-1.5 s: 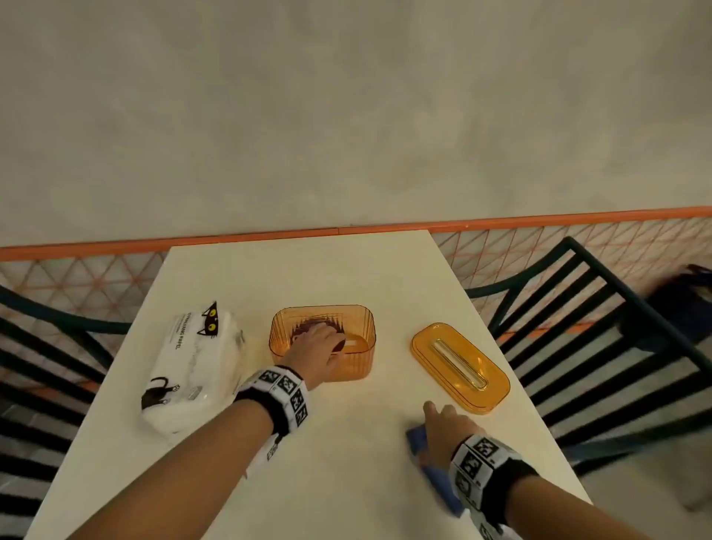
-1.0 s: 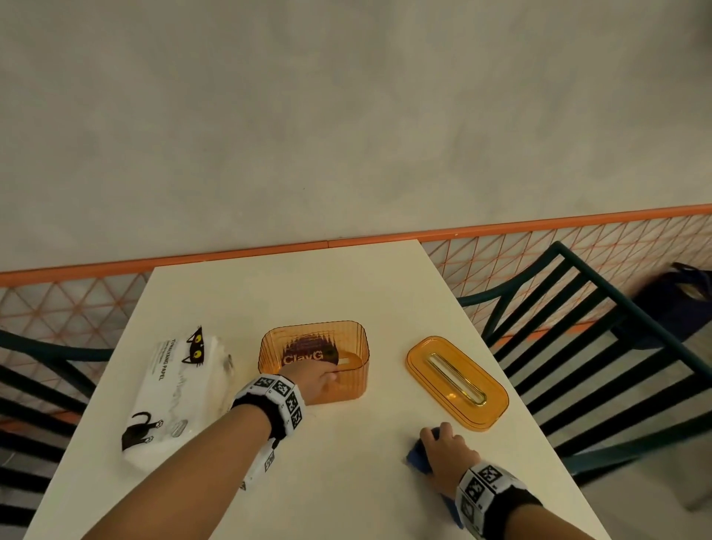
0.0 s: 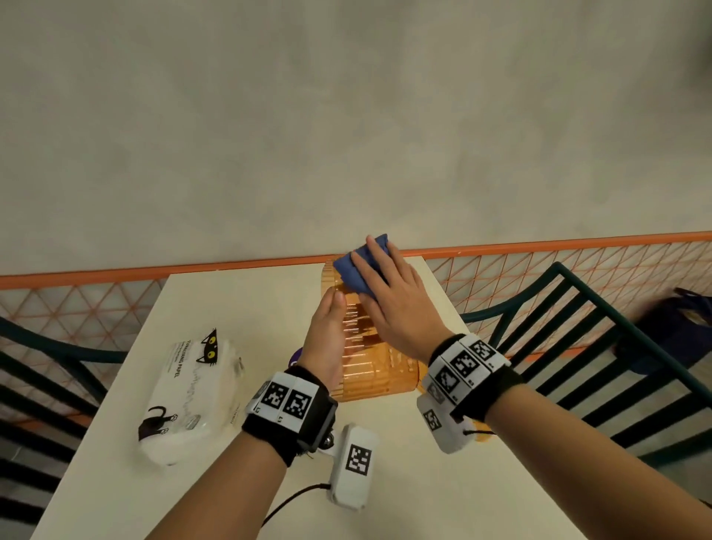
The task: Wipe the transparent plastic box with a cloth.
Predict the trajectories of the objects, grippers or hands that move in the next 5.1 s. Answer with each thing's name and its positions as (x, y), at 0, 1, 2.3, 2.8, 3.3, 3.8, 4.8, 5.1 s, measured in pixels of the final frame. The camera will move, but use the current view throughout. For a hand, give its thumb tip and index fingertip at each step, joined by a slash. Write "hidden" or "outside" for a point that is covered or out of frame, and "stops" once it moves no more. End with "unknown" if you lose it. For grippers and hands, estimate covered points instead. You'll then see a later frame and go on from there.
transparent orange plastic box: (367, 340) (326, 318) (325, 333) (336, 332) (331, 355) (315, 358) (328, 335) (318, 336)
blue cloth: (362, 267) (341, 326) (356, 336) (346, 312) (347, 306) (313, 288) (343, 285) (335, 288)
left hand: (341, 289)/(360, 278) (295, 291)/(316, 290) (297, 309)/(320, 309) (308, 302)/(330, 289) (305, 277)/(334, 280) (281, 288)/(306, 290) (308, 317)/(329, 306) (307, 316)/(325, 307)
right hand: (360, 293)/(353, 257) (336, 369)/(319, 325) (333, 380)/(314, 337) (344, 348)/(328, 306) (345, 301)/(329, 273) (304, 278)/(283, 264) (328, 268)/(304, 270) (322, 272)/(298, 266)

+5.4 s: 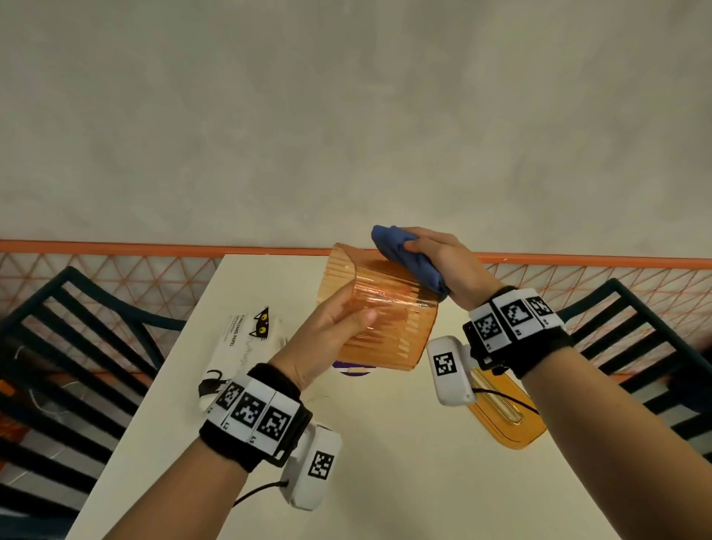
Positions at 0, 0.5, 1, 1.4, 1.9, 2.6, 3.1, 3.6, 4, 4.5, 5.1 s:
transparent orange plastic box: (378, 308) (367, 317) (352, 334) (375, 324) (380, 327) (362, 343) (373, 336) (354, 330) (350, 342) (359, 351) (362, 353)
blue cloth: (408, 258) (404, 275) (371, 321) (382, 252) (397, 249) (382, 276) (392, 259) (443, 342) (437, 423) (449, 441) (454, 450)
left hand: (379, 303)/(390, 281) (368, 332)/(375, 295) (332, 281)/(363, 289) (353, 307)/(365, 282) (354, 325)/(360, 294) (349, 311)/(351, 305) (346, 315)/(351, 309) (360, 325)/(366, 327) (369, 356)/(385, 346) (370, 370)/(393, 361) (389, 369)/(392, 360)
right hand: (403, 240)/(385, 246) (396, 254)/(388, 248) (370, 326)/(344, 306) (385, 249)/(362, 229) (396, 237)/(375, 223) (378, 267)/(350, 245) (388, 248)/(365, 241) (437, 324)/(427, 330) (442, 420)/(419, 399) (461, 491)/(439, 464) (441, 460)/(424, 436)

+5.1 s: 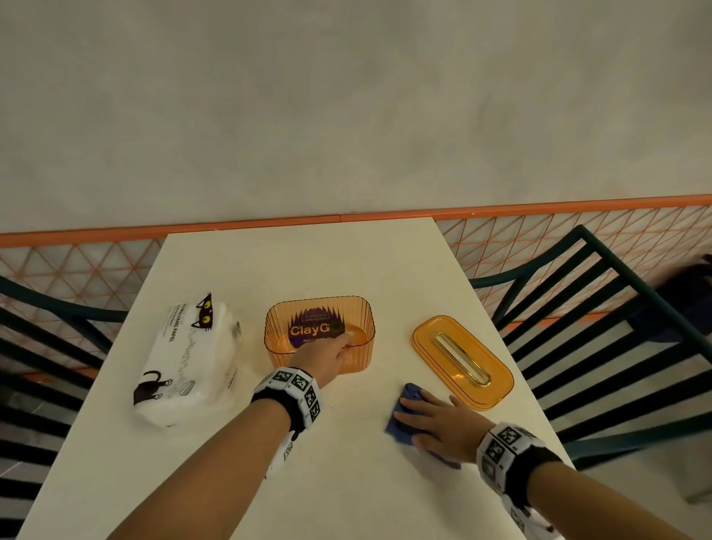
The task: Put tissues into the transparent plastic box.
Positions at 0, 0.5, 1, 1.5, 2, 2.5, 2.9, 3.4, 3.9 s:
cat-print plastic tissue pack: (187, 361) (186, 355) (182, 349) (175, 348) (160, 363) (159, 364) (154, 372) (154, 370) (149, 374)
left hand: (348, 347)/(352, 337) (208, 329)/(212, 317) (203, 364)/(192, 341) (129, 326)/(133, 344) (81, 380)/(88, 374) (83, 377)/(94, 381) (78, 389)/(98, 379) (89, 422)/(98, 410) (90, 427)/(94, 393)
right hand: (405, 437)/(389, 412) (312, 343)/(300, 346) (242, 359)/(227, 340) (243, 359)/(240, 361) (246, 361)/(243, 362) (245, 364)/(243, 367) (242, 366)/(241, 368) (242, 366)/(240, 368) (241, 370)/(231, 369)

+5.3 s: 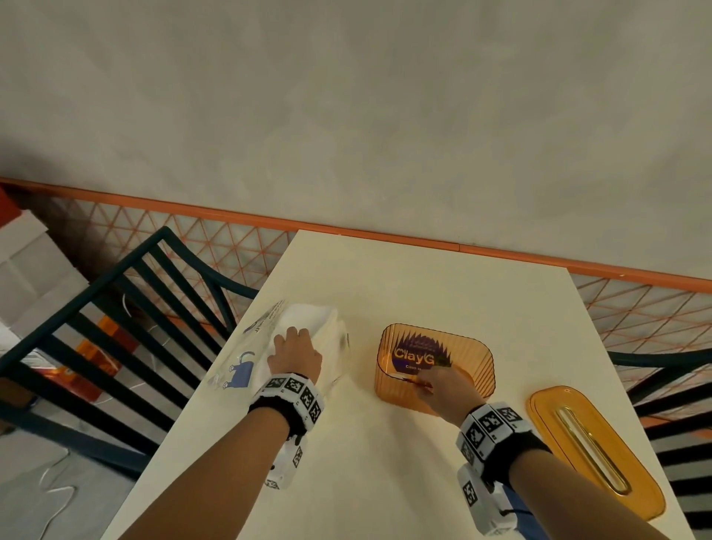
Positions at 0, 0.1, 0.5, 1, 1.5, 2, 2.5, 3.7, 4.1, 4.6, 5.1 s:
transparent orange plastic box: (435, 367) (434, 368) (436, 368) (439, 381) stops
stack of white tissues: (298, 340) (301, 340) (316, 333) (446, 343) (534, 405) (486, 370) (504, 339) (476, 333) (469, 341) (466, 335) (451, 345)
left hand: (311, 348)/(304, 337) (308, 360)/(305, 340) (298, 342)/(299, 325) (355, 345)/(368, 314) (374, 336)/(357, 319) (370, 308)/(396, 322) (432, 313)/(416, 293) (412, 324)/(407, 299) (410, 346)/(418, 334) (407, 342)/(426, 333) (411, 375)/(423, 363)
right hand: (415, 380)/(412, 381) (415, 381)/(413, 382) (415, 382)/(413, 381) (438, 283)/(406, 311) (457, 326)/(447, 316) (476, 328)/(462, 322) (503, 349)/(507, 319) (483, 342)/(490, 347) (485, 355)/(488, 358) (480, 353)/(476, 344) (466, 384)/(448, 363)

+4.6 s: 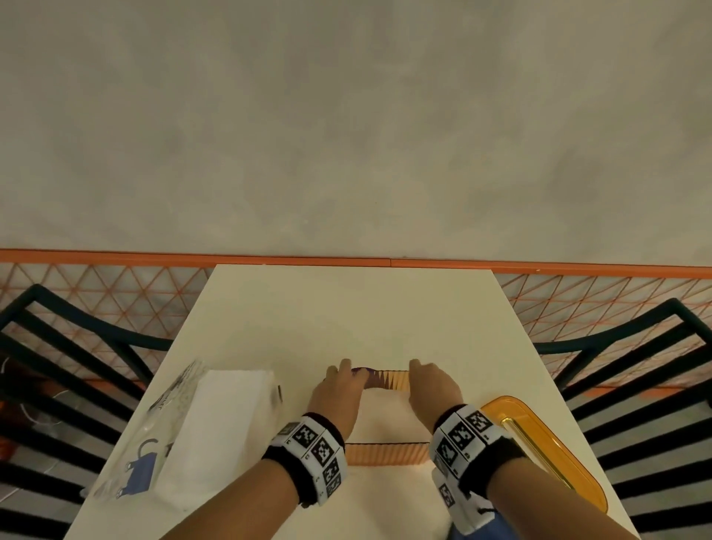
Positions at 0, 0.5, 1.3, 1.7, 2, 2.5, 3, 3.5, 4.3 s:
stack of white tissues: (385, 415) (377, 413) (368, 485) stops
stack of white tissues: hidden hidden hidden (223, 403) (225, 401) (215, 361) (355, 393) (365, 390) (432, 419)
left hand: (342, 389)/(362, 373) (352, 422)/(365, 403) (258, 402)/(232, 389) (237, 413)/(225, 403) (237, 432)/(229, 405) (198, 379)/(199, 365) (332, 418)/(345, 390) (305, 363)/(346, 377) (404, 421)/(387, 388)
right hand: (419, 385)/(414, 375) (411, 420)/(391, 398) (432, 406)/(425, 375) (436, 412)/(426, 375) (433, 418)/(424, 376) (394, 382)/(393, 363) (372, 378)/(362, 377) (408, 374)/(390, 369) (465, 425)/(466, 391)

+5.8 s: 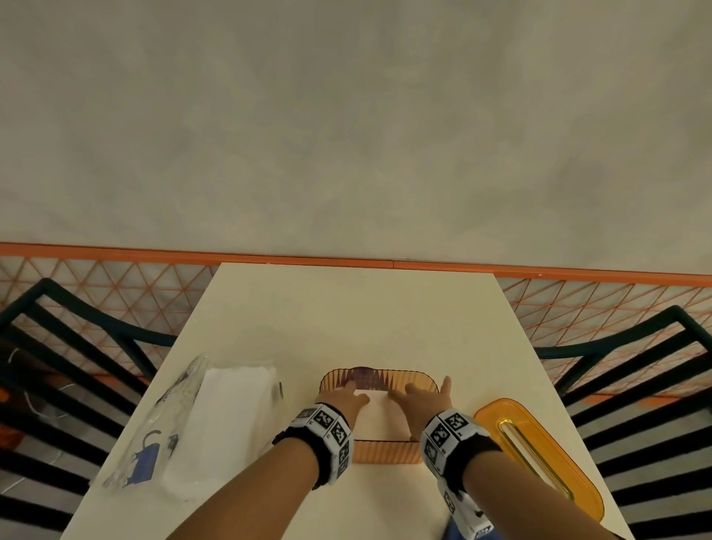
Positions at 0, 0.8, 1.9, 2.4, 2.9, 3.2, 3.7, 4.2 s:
stack of white tissues: (379, 414) (388, 456) stops
stack of white tissues: hidden (235, 397) (233, 361) (383, 371) (395, 389) (395, 392) (397, 403) (410, 392)
left hand: (349, 421)/(362, 393) (265, 398)/(231, 385) (223, 376)/(221, 359) (349, 408)/(364, 383) (312, 366)/(344, 383) (316, 361)/(369, 380) (346, 365)/(367, 373) (341, 370)/(376, 370)
right hand: (417, 419)/(390, 385) (424, 414)/(422, 377) (416, 389)/(429, 348) (402, 337)/(372, 358) (434, 384)/(417, 366) (439, 377)/(422, 372) (434, 389)/(429, 387) (449, 397)/(443, 402)

